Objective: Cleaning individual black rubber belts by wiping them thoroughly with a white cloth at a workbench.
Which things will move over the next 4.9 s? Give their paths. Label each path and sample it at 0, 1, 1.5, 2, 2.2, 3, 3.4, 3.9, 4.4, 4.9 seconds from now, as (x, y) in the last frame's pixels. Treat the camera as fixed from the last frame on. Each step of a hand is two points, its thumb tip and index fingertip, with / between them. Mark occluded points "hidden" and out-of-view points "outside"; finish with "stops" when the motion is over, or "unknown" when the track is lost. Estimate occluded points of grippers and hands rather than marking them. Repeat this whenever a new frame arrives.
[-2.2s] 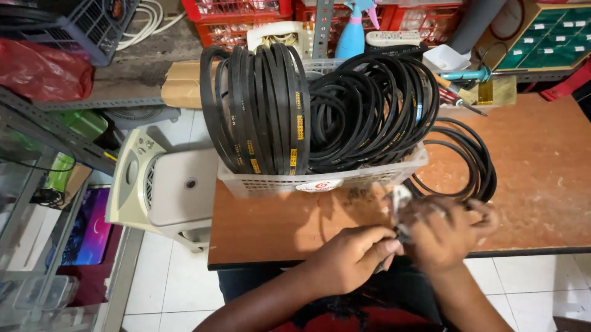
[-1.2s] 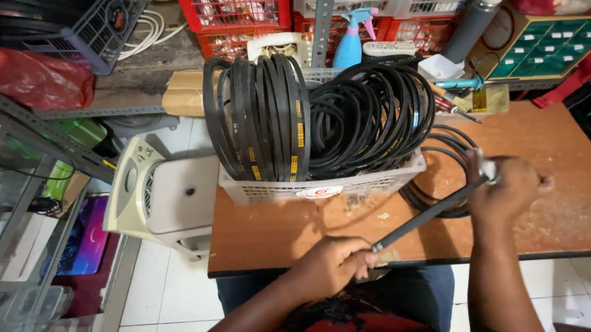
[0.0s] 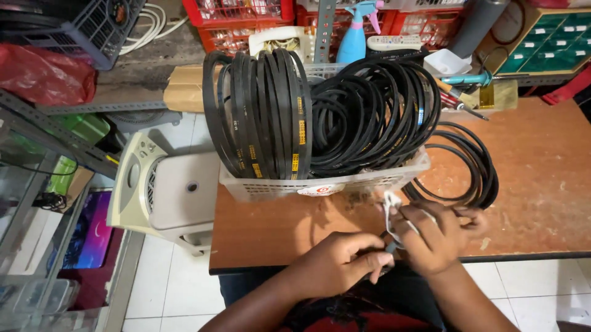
white cloth: (392, 208) (487, 179) (393, 213) (432, 209) (401, 220) (399, 202) (413, 209) (516, 188) (446, 222) (391, 247)
black rubber V-belt: (391, 247) (421, 240) (386, 250) (400, 250) (391, 253) (389, 245) (399, 241) (440, 235) (374, 230) (367, 231)
left hand: (387, 257)/(380, 271) (361, 284)/(354, 292) (382, 256)/(375, 277) (362, 265)/(361, 272) (379, 260)/(373, 275) (386, 245)/(380, 251) (389, 250)/(385, 263) (375, 264)/(364, 280) (321, 237)/(325, 229) (367, 277)/(333, 217)
right hand: (403, 205)/(405, 224) (496, 163)/(505, 195) (393, 204)/(399, 230) (427, 194)/(438, 220) (405, 212)/(414, 235) (408, 203)/(408, 226) (418, 198)/(423, 228) (517, 168)/(527, 202) (424, 223)/(435, 193) (371, 236)/(381, 239)

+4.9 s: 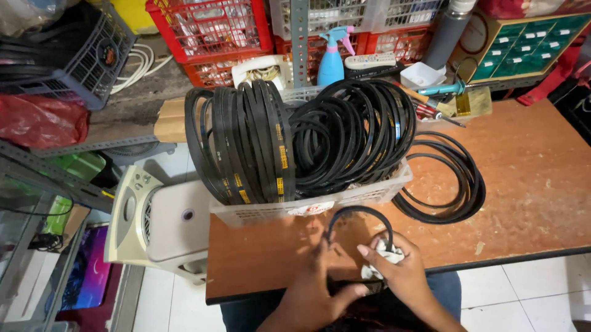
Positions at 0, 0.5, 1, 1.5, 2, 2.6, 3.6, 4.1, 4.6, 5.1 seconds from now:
white cloth: (383, 258) (390, 258) (451, 233) (412, 232) (348, 223) (345, 232) (371, 234) (327, 221) (341, 221) (376, 214)
black rubber V-belt: (358, 244) (368, 238) (309, 228) (332, 238) (330, 231) (340, 241) (335, 231) (329, 221) (325, 224) (330, 222)
left hand: (361, 291)/(324, 233) (359, 279)/(337, 232) (306, 253)/(293, 211) (324, 247)/(348, 233) (334, 242)/(338, 237) (337, 251)/(330, 238) (319, 235)/(322, 227) (309, 233)/(311, 219) (296, 229)/(309, 217) (295, 230)/(307, 219)
right hand: (363, 249)/(373, 251) (368, 255)/(380, 245) (441, 224)/(449, 226) (405, 226)/(401, 219) (331, 242)/(336, 218) (333, 263)/(329, 237) (361, 242)/(360, 231) (322, 235)/(311, 224) (334, 235)/(334, 218) (380, 220)/(379, 202)

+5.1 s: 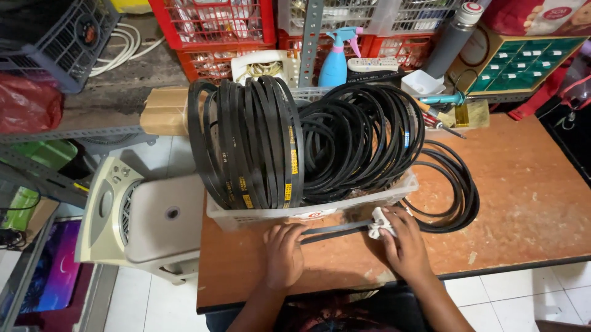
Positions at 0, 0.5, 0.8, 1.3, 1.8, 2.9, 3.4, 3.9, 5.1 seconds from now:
white cloth: (380, 224) (388, 229) (386, 227) (367, 239) (412, 216) (358, 254) (390, 268) (371, 244) (365, 263)
black rubber V-belt: (332, 231) (337, 232) (335, 229) (342, 232) (340, 234) (332, 232) (337, 240) (333, 246) (336, 241)
left hand: (295, 238)/(308, 226) (296, 237)/(309, 227) (297, 236)/(308, 224) (307, 238)/(316, 230) (308, 236)/(319, 230) (297, 239)/(307, 227) (305, 241)/(311, 232) (307, 248)/(309, 237) (322, 255)/(326, 244)
right hand: (383, 231)/(384, 212) (382, 233)/(392, 235) (380, 234)/(388, 233) (360, 253)/(364, 241) (402, 232)/(406, 217) (381, 260)/(385, 236) (400, 236)/(411, 223) (358, 237)/(382, 209) (347, 237)/(358, 227)

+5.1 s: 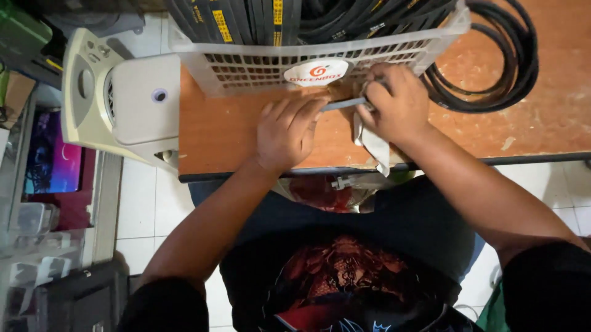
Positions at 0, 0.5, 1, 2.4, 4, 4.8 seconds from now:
white cloth: (371, 136) (373, 137) (390, 126) (449, 106) (394, 185) (422, 143)
black rubber V-belt: (338, 103) (345, 100) (363, 99) (430, 165) (333, 149) (315, 141)
left hand: (318, 114)/(325, 99) (326, 121)/(337, 109) (325, 123)/(320, 101) (381, 226)/(386, 220) (299, 150)/(310, 124) (238, 130)/(248, 123)
right hand: (354, 104)/(369, 93) (368, 94)/(379, 98) (424, 64)/(427, 88) (501, 82)/(481, 99) (357, 157)/(369, 153) (405, 146)/(409, 110)

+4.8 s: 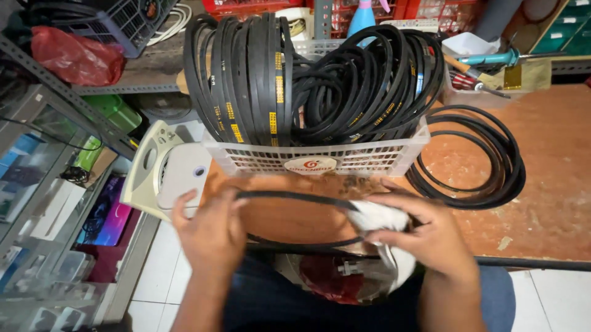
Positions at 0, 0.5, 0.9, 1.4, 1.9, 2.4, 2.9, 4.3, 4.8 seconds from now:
white cloth: (386, 231) (461, 189) (374, 220) (478, 194) (490, 208) (544, 216) (537, 217) (485, 185) (415, 186)
black rubber V-belt: (295, 219) (286, 190) (274, 190) (264, 176) (377, 189) (480, 159) (476, 155) stops
left hand: (234, 205)/(245, 200) (218, 192)/(226, 192) (196, 183)/(208, 174) (185, 180)/(199, 177) (268, 186)/(266, 161) (288, 201)/(286, 192) (312, 174)/(327, 157) (318, 123)/(330, 109) (337, 168)/(343, 154)
right hand: (372, 232)/(373, 201) (537, 190)/(528, 192) (386, 240)/(377, 205) (521, 167)/(507, 166) (470, 207)/(484, 201) (522, 181)/(530, 212) (572, 187)/(558, 200) (502, 186)/(513, 171) (429, 185)/(426, 158)

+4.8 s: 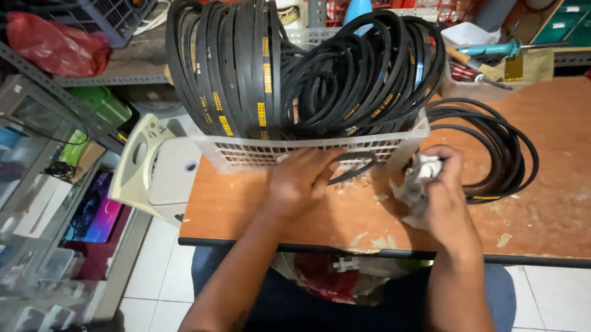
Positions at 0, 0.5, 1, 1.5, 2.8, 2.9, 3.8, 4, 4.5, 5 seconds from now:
white cloth: (417, 184) (415, 179) (357, 179) (366, 180) (379, 191) (384, 191) (364, 192) (369, 198) (372, 200) (421, 217)
black rubber V-belt: (334, 168) (351, 168) (338, 171) (339, 172) (342, 175) (345, 175) (344, 176) (351, 178) (350, 176) (345, 176)
left hand: (336, 165)/(343, 150) (347, 177)/(347, 157) (340, 183)/(334, 160) (338, 189)/(335, 168) (333, 192)/(334, 172) (333, 194)/(335, 176) (337, 191)/(340, 176) (341, 194)/(345, 183) (340, 195)/(344, 181) (335, 193)/(339, 179)
right hand: (432, 184)/(429, 155) (418, 171)/(437, 144) (356, 179)/(351, 164) (379, 166)/(392, 154) (385, 161)/(396, 153) (401, 160)/(408, 152) (362, 179)/(359, 161) (378, 169)/(373, 160) (392, 170)/(395, 166) (435, 207)/(437, 171)

